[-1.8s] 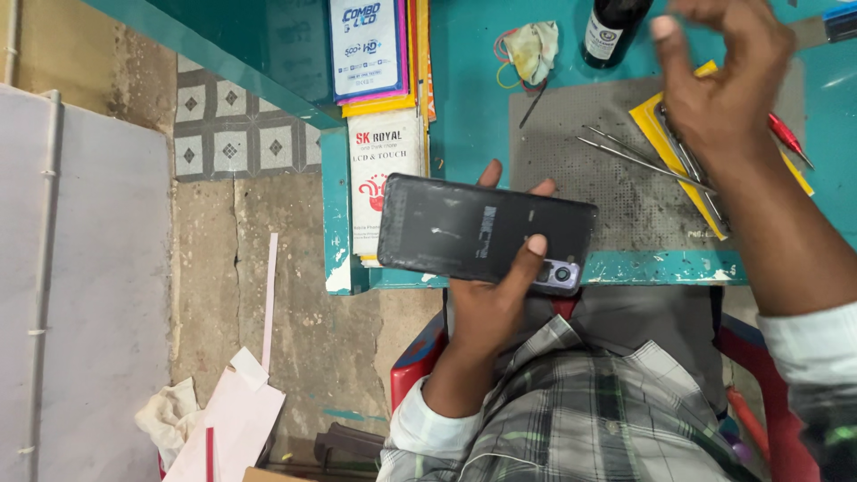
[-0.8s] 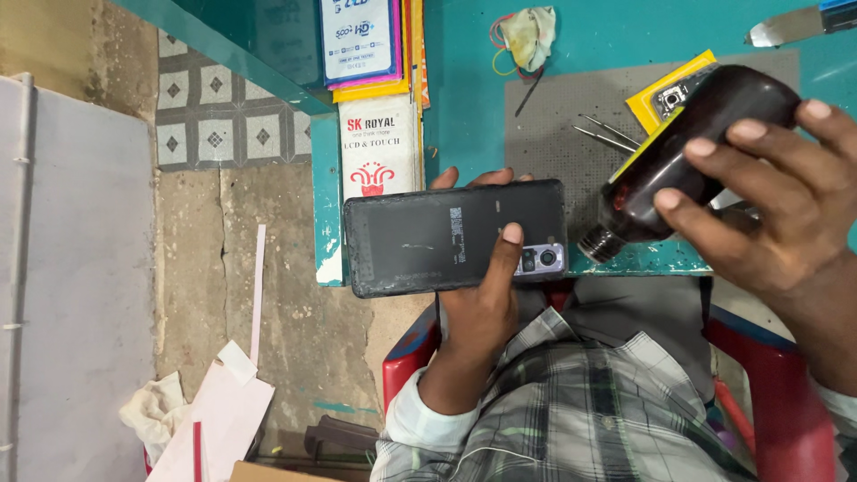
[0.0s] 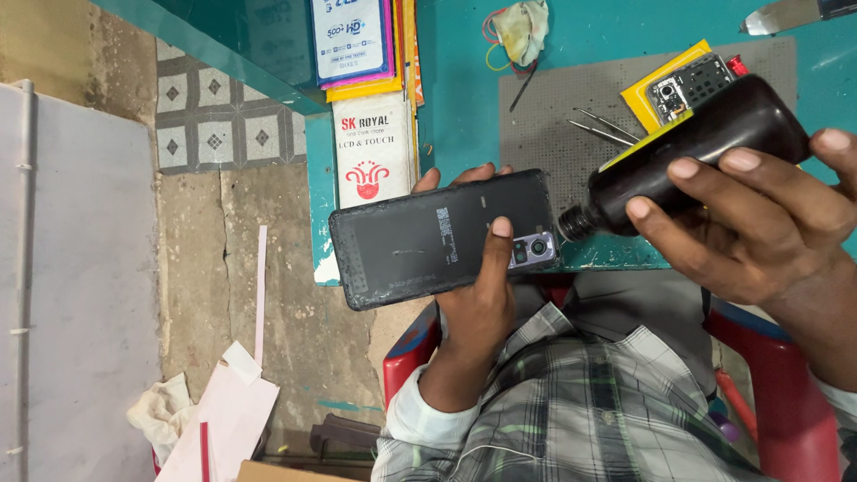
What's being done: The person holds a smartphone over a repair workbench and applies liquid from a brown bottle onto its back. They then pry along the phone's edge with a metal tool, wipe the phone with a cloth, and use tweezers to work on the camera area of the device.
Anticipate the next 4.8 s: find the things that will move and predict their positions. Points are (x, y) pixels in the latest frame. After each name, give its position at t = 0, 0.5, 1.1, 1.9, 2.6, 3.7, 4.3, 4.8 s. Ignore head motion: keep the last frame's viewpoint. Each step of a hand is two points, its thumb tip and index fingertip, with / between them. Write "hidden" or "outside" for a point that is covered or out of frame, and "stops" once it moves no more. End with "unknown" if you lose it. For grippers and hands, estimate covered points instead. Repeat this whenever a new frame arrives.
black smartphone back panel: (443, 238) (449, 239) (454, 243) (452, 249) (509, 223) (529, 210) (516, 209) (518, 211)
brown bottle: (694, 154) (699, 136) (715, 93) (609, 2) (596, 38) stops
metal tweezers: (607, 130) (607, 130) (607, 130) (607, 130) (607, 130) (681, 172) (673, 185) (665, 176)
left hand: (502, 218)/(440, 171) (509, 222)/(450, 171) (520, 230)/(461, 176) (511, 236)/(463, 184) (561, 233)/(509, 170) (561, 248)/(530, 185) (576, 243)/(579, 201) (578, 247)/(580, 207)
right hand: (657, 206)/(640, 212) (671, 183)/(645, 190) (686, 143)/(648, 144) (564, 38)/outside (698, 151)/(700, 144) (641, 219)/(623, 186) (627, 226)/(600, 199) (619, 213)/(595, 191)

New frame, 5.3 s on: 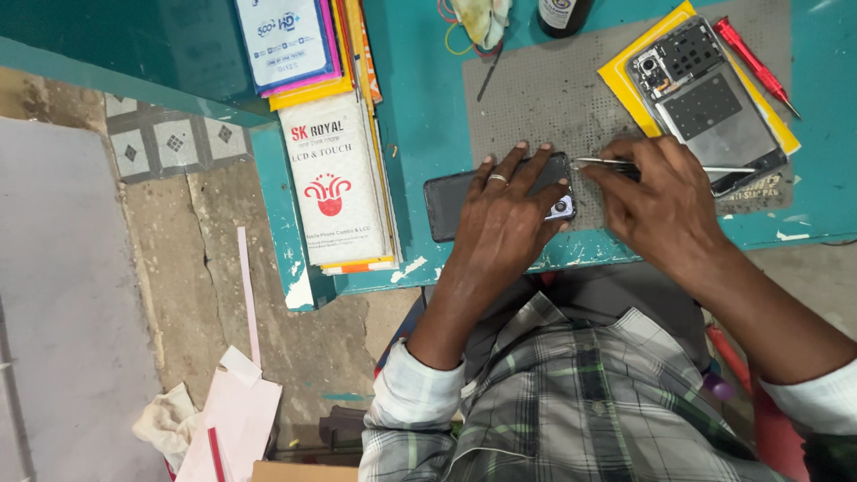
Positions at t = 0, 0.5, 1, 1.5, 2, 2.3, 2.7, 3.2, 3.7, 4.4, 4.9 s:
left hand: (565, 230)/(564, 188) (562, 230)/(564, 185) (560, 229)/(562, 186) (561, 218)/(561, 180) stops
right hand: (611, 187)/(584, 167) (606, 189)/(578, 166) (600, 181)/(575, 160) (593, 181)/(574, 157) (600, 182)/(577, 159) (603, 186)/(578, 163) (600, 189)/(575, 165) (597, 189)/(573, 166) (594, 180)/(574, 159) (602, 188)/(579, 167) (602, 205)/(577, 187)

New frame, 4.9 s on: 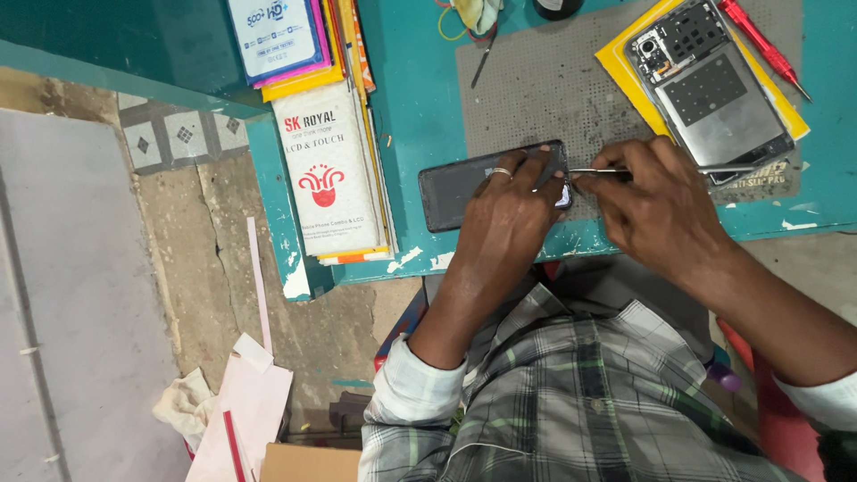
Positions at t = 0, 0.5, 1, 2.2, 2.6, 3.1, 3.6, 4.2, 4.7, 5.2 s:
metal tweezers: (660, 170) (660, 178) (663, 179) (665, 194) (666, 190) (667, 189) (664, 184) (664, 180) (663, 181) (663, 187)
right hand: (605, 194)/(580, 176) (611, 205)/(586, 184) (611, 207)/(582, 185) (606, 219)/(582, 202) (608, 218)/(584, 195) (604, 213)/(583, 191) (600, 204)/(579, 184) stops

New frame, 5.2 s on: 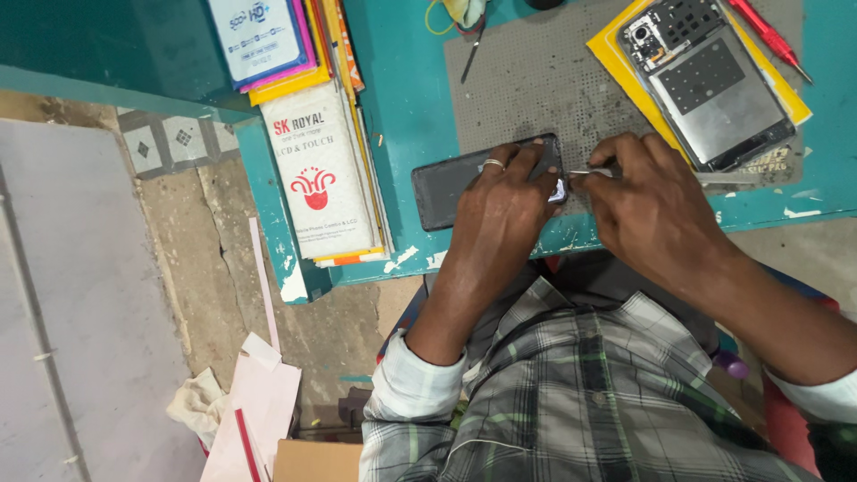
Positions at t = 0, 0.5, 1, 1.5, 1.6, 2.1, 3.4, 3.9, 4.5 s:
metal tweezers: (663, 175) (665, 171) (662, 171) (650, 156) (653, 157) (651, 142) stops
right hand: (600, 196)/(582, 177) (602, 188)/(582, 172) (600, 187)/(580, 168) (605, 176)/(584, 155) (608, 178)/(592, 157) (593, 154)/(577, 133) (588, 157)/(568, 135) (591, 151)/(573, 131) (592, 157)/(574, 128)

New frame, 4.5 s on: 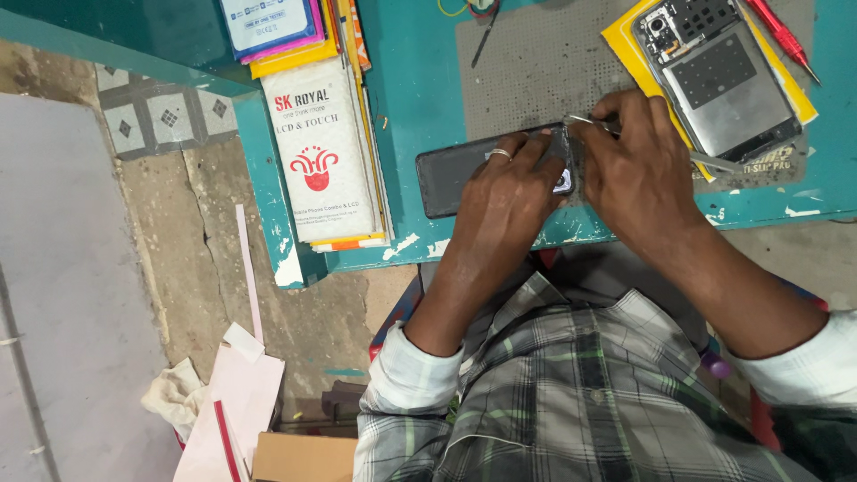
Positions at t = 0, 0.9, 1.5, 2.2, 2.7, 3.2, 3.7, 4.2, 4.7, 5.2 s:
black smartphone back panel: (493, 171) (491, 172) (492, 172) (485, 175) (472, 187) (510, 240) (546, 242) (552, 239) (480, 173) (490, 197)
metal tweezers: (652, 142) (674, 195) (659, 205) (627, 131) (629, 119) (634, 132) (640, 148) stops
stained pale wiping cloth: (481, 4) (481, 4) (481, 4) (481, 4) (481, 4) (518, 99) (553, 188) (559, 170) (543, 41) (564, 44)
red rubber band: hidden hidden hidden hidden hidden hidden (563, 218) (566, 195) (558, 133) (551, 78)
left hand: (560, 194)/(557, 163) (557, 201)/(552, 169) (556, 201)/(553, 170) (546, 205)/(525, 130) (488, 171)/(471, 161) (506, 194)/(517, 178) (567, 194)/(572, 184) (571, 182)/(570, 169) (495, 111)/(498, 113) (502, 135)/(507, 132)
right hand: (593, 153)/(577, 124) (604, 194)/(594, 178) (601, 208)/(582, 183) (594, 142)/(606, 130) (554, 62)/(552, 36) unknown

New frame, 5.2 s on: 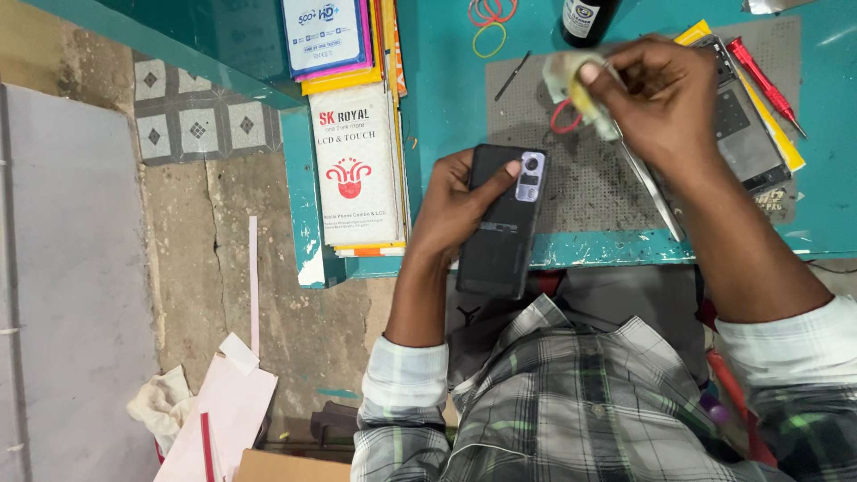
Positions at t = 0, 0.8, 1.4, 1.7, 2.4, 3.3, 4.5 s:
black smartphone back panel: (502, 222) (482, 137) (541, 210) (566, 188) (557, 184) (572, 192) (582, 236)
stained pale wiping cloth: (581, 87) (675, 114) (597, 188) (584, 168) (543, 212) (546, 207) (683, 115)
red rubber band: (566, 116) (505, 78) (444, 40) stops
left hand: (517, 166)/(521, 164) (492, 76)/(476, 59) (545, 159)/(547, 131) (562, 198)/(556, 126) (546, 198)/(537, 138) (565, 215)/(571, 166) (560, 216)/(565, 165)
right hand: (589, 69)/(595, 68) (676, 84)/(693, 105) (590, 182)/(589, 154) (576, 189)/(563, 146) (545, 241)/(516, 204) (576, 244)/(532, 200) (669, 156)/(628, 124)

